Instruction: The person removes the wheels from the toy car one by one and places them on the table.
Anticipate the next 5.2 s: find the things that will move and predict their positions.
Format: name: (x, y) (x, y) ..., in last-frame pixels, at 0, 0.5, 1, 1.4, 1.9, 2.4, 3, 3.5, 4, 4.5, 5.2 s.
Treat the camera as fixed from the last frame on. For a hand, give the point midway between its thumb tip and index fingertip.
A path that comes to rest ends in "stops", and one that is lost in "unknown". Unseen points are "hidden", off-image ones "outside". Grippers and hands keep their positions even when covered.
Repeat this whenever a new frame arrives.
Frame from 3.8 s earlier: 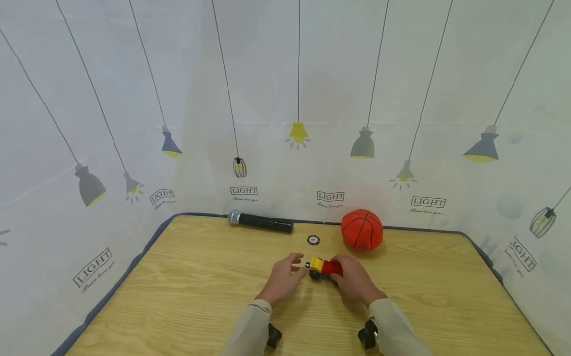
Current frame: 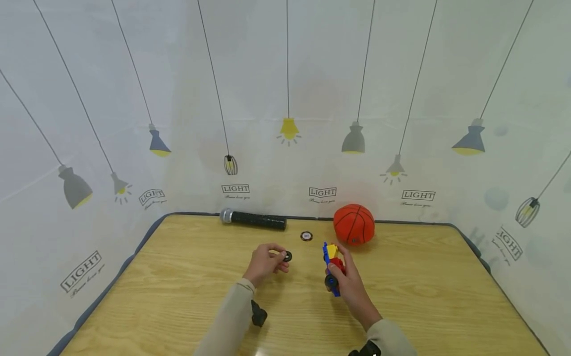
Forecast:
black toy wheel: (287, 256) (280, 255) (271, 253) (260, 250) (250, 251) stops
left hand: (288, 249) (280, 250) (272, 249) (261, 246) (250, 247) (247, 247) (294, 250) (325, 271) (336, 274) (336, 278) (339, 282)
right hand: (331, 248) (330, 249) (328, 251) (331, 251) (332, 253) (333, 253) (339, 250) (345, 246) (345, 246) (342, 246) (339, 247)

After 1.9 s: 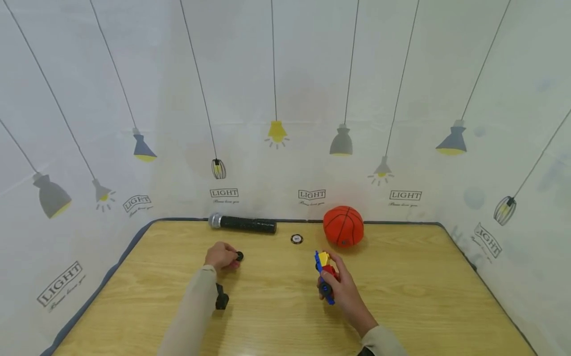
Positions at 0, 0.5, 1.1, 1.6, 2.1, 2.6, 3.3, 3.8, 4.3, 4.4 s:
left hand: (240, 251) (237, 251) (284, 254) (315, 274) (326, 277) (326, 280) (329, 285) (329, 289) (332, 295) (331, 296)
right hand: (322, 255) (323, 255) (329, 252) (335, 248) (335, 248) (332, 248) (329, 249) (323, 254) stops

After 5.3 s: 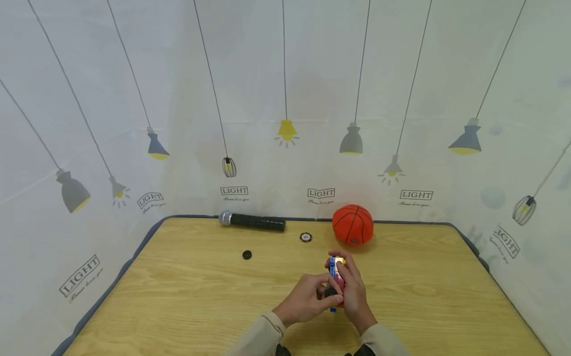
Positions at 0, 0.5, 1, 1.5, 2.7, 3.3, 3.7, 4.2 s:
red, yellow and blue toy car: (336, 280) (348, 280) (356, 279) (353, 280) (349, 283) (349, 283) (348, 282) (337, 283)
black toy wheel: (330, 293) (310, 276) (288, 273) (265, 265) (258, 254) stops
left hand: (339, 291) (322, 273) (293, 267) (269, 260) (262, 251) (260, 249) (269, 238) (311, 253)
right hand: (333, 252) (350, 251) (356, 250) (352, 252) (348, 254) (348, 254) (346, 250) (334, 255)

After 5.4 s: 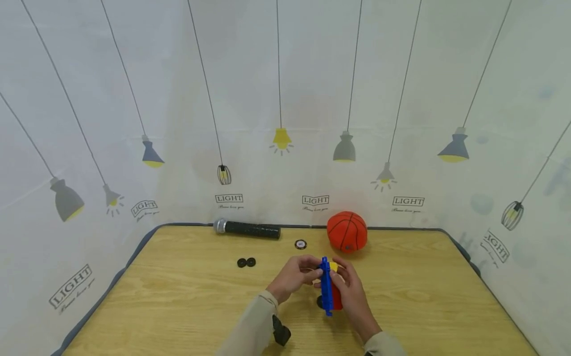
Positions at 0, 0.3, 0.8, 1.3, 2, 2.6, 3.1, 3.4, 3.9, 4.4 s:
black toy wheel: (320, 302) (323, 300) (329, 298) (342, 294) (338, 265) (328, 262) (325, 264) (321, 265) (318, 271) (316, 273)
black toy wheel: (319, 271) (320, 270) (321, 267) (325, 268) (312, 272) (321, 288) (328, 296) (324, 299) (324, 306) (322, 308)
left hand: (322, 263) (322, 262) (323, 259) (323, 258) (319, 267) (324, 279) (318, 252) (328, 259) (328, 266) (326, 269)

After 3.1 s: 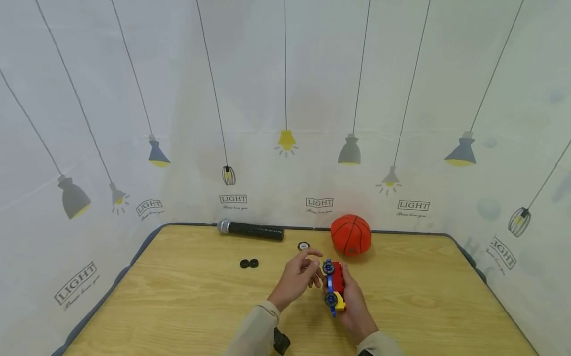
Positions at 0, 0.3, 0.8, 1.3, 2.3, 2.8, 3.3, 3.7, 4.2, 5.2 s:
red, yellow and blue toy car: (335, 287) (333, 291) (331, 295) (329, 297) (329, 295) (341, 290) (342, 292) (340, 295) (341, 296) (340, 300)
black toy wheel: (328, 267) (325, 268) (322, 273) (320, 276) (309, 279) (287, 266) (270, 258) (270, 253) (267, 255) (266, 262)
black toy wheel: (331, 299) (328, 302) (328, 309) (325, 311) (321, 309) (332, 300) (335, 302) (332, 305) (333, 306) (333, 310)
left hand: (321, 254) (332, 261) (332, 269) (330, 271) (319, 271) (288, 258) (273, 251) (271, 248) (268, 249) (269, 255)
right hand: (336, 259) (332, 259) (329, 261) (327, 262) (330, 261) (344, 262) (344, 264) (342, 267) stops

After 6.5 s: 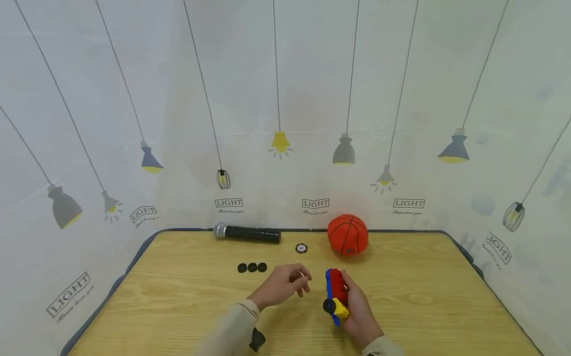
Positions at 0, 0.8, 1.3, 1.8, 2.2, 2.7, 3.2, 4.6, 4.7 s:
black toy wheel: (329, 307) (330, 296) (327, 296) (328, 302) (328, 306) (329, 310) (322, 303) (300, 276) (298, 276)
left hand: (308, 273) (328, 281) (333, 287) (335, 295) (336, 300) (337, 303) (329, 295) (303, 268) (302, 268)
right hand: (340, 267) (339, 257) (336, 258) (331, 260) (329, 262) (330, 263) (334, 263) (342, 260) (342, 260)

